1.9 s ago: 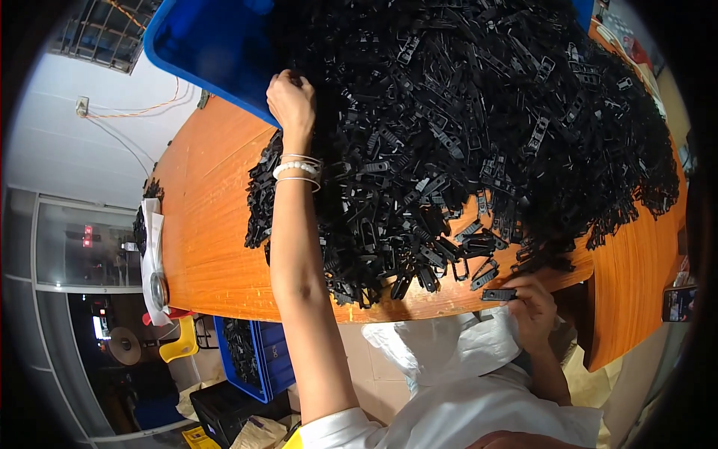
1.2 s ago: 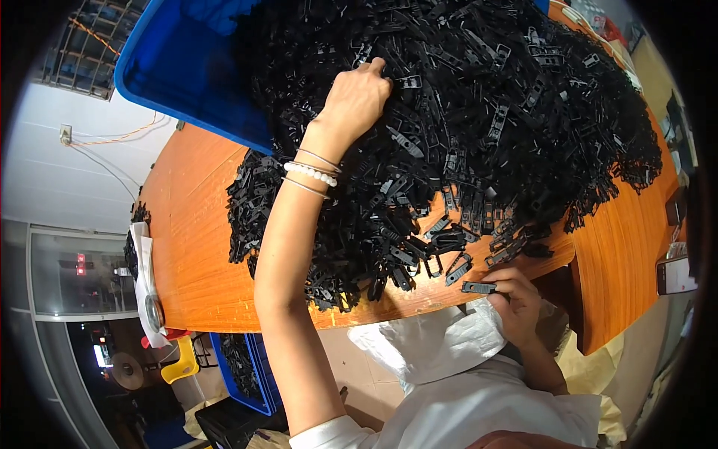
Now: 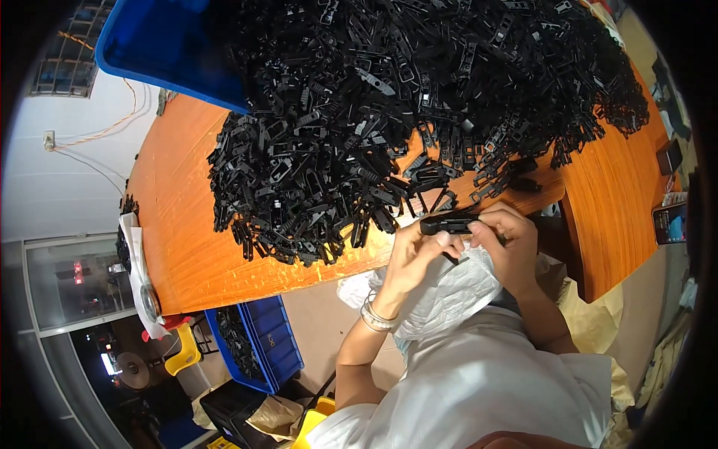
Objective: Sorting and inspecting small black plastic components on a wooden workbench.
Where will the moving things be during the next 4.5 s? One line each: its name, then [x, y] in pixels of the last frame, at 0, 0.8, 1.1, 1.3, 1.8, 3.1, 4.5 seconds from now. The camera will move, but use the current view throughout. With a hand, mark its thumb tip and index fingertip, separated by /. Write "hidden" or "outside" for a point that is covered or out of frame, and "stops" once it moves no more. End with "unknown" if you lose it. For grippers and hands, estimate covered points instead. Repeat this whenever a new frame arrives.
black plastic clip piece: [453, 224] [468, 212] [452, 232] [452, 223] [458, 228] [453, 262] hidden
black plastic clip piece: hidden hidden hidden hidden [381, 166] [447, 259] hidden
black plastic clip piece: hidden hidden hidden hidden hidden [445, 215] [471, 210]
left hand: [454, 236]/[457, 225] [324, 117]/[319, 107] [240, 47]/[234, 50] [242, 47]/[233, 52] [385, 187]/[370, 155] [450, 278]/[447, 248] [440, 238]/[430, 212]
right hand: [475, 227]/[476, 228] [490, 212]/[480, 201] [473, 229]/[464, 219] [473, 222]/[464, 212] [480, 227]/[469, 213] [474, 261]/[468, 240] [470, 215]/[479, 206]

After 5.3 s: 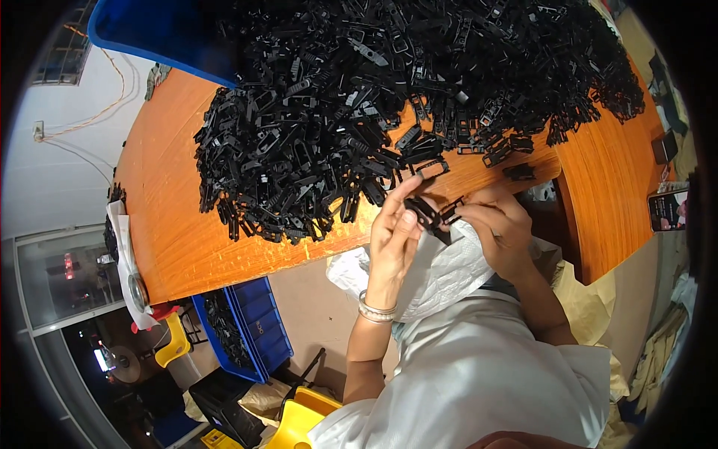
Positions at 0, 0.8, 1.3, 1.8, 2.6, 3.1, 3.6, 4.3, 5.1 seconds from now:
black plastic clip piece: [452, 211] [465, 227] [482, 191] [481, 162] [450, 195] [419, 262] [431, 241] [468, 214] [447, 197]
left hand: [414, 210]/[417, 178] [446, 197]/[454, 194] [429, 97]/[434, 88] [445, 168]/[452, 154] [452, 211]/[447, 195] [426, 290]/[426, 296] [400, 357]/[384, 336] [367, 254]/[355, 242] [228, 61]/[229, 57]
right hand: [466, 218]/[462, 208] [484, 227]/[483, 224] [499, 195]/[492, 194] [503, 163]/[493, 168] [477, 198]/[478, 201] [442, 253]/[437, 244] [452, 261]/[434, 243] [489, 205]/[477, 196] [466, 197]/[458, 184]

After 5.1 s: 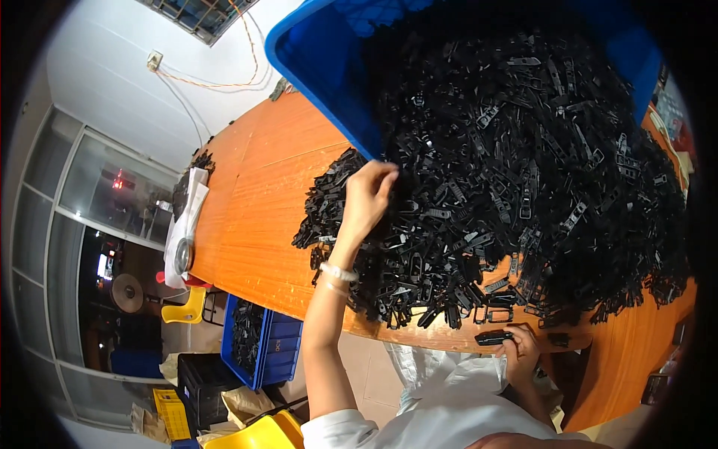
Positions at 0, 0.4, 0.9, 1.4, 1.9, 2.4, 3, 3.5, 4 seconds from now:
black plastic clip piece: [494, 337] [495, 335] [495, 343] [502, 345] [479, 365] hidden hidden hidden hidden
black plastic clip piece: hidden hidden hidden [495, 334] [479, 357] hidden hidden hidden hidden
heap of black plastic parts: [398, 241] [398, 241] [398, 241] [398, 241] [398, 241] [398, 241] [382, 235] [369, 246] [428, 240]
left hand: [395, 172]/[395, 166] [443, 120]/[450, 105] [449, 129]/[443, 118] [481, 348]/[495, 324] [473, 373]/[480, 352] [445, 370]/[447, 355] [277, 243]/[273, 230] [192, 279]/[192, 273] [369, 231]/[366, 226]
right hand: [505, 341]/[505, 330] [505, 339]/[505, 328] [509, 342]/[509, 332] [512, 349]/[516, 335] [487, 370]/[493, 349] [477, 379]/[472, 370] [392, 376]/[382, 369] [361, 350]/[353, 339] [386, 335]/[376, 327]

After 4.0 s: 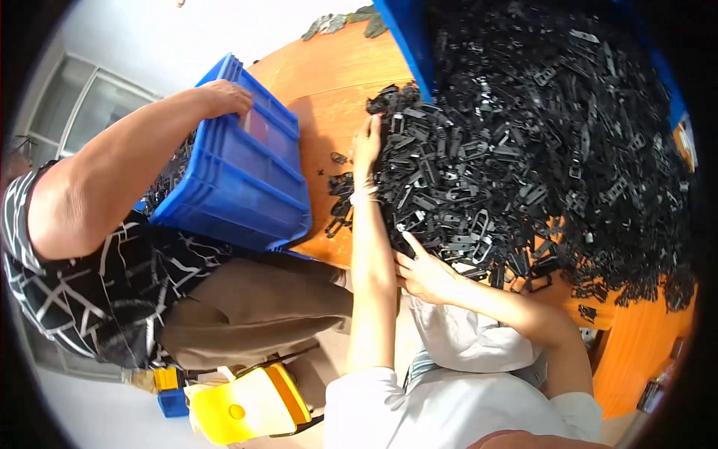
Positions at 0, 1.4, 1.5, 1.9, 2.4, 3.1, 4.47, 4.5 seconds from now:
heap of black plastic parts: [454, 185] [415, 184] [419, 182] [414, 192] [414, 192] [403, 192] [407, 177] [406, 177]
left hand: [394, 167]/[390, 163] [291, 182]/[285, 174] [298, 182]/[291, 172] [295, 184]/[291, 186] [307, 210]/[305, 211] [318, 214]/[313, 199] [379, 93]/[384, 93] [371, 87]/[374, 86]
right hand: [413, 284]/[401, 274] [413, 281]/[396, 270] [415, 283]/[398, 271] [410, 288]/[396, 276] [414, 292]/[398, 276] [397, 297]/[377, 284] [385, 267]/[379, 258] [383, 269]/[377, 260]

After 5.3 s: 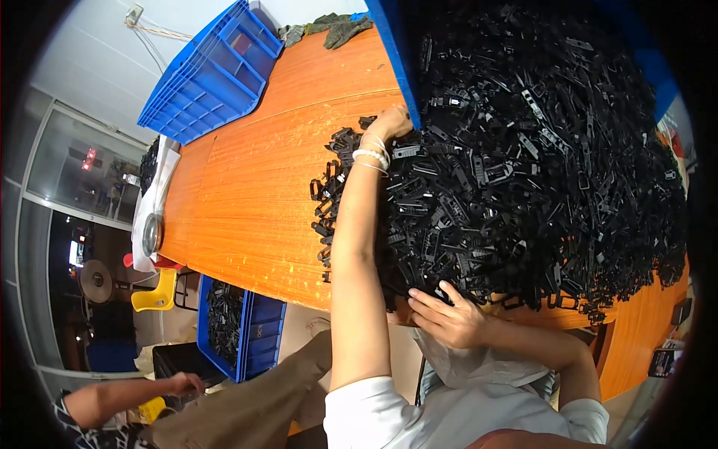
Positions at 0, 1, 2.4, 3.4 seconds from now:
heap of black plastic parts: [438, 213] [446, 218] [491, 263] [521, 262]
left hand: [408, 118]/[406, 116] [401, 121]/[389, 120] [434, 319]/[405, 305] [597, 323]/[602, 316]
right hand: [429, 326]/[420, 313] [443, 317]/[433, 299] [512, 353]/[508, 346] [605, 323]/[611, 317]

